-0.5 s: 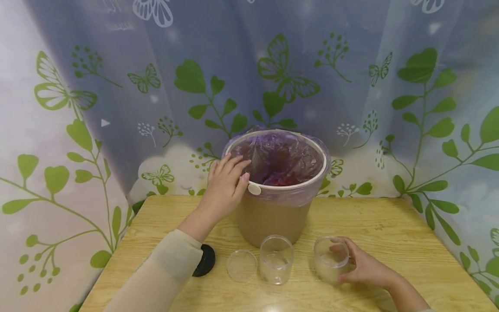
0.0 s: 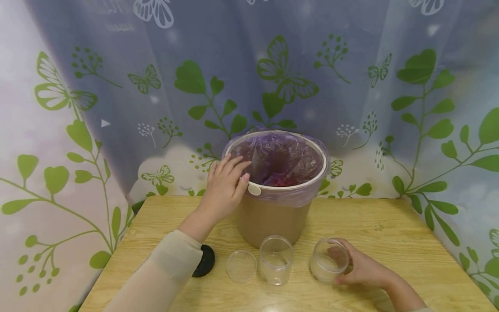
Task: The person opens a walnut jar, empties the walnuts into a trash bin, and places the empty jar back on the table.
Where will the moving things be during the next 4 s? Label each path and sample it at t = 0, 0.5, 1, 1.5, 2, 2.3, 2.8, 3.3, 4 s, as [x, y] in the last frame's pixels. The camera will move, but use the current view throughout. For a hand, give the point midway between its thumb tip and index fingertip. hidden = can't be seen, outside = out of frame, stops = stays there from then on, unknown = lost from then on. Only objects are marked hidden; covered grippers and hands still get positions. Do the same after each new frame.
right hand: [327, 254] [327, 252] [326, 252] [323, 253] [323, 254] [326, 250] [328, 245] [335, 230] [339, 214]

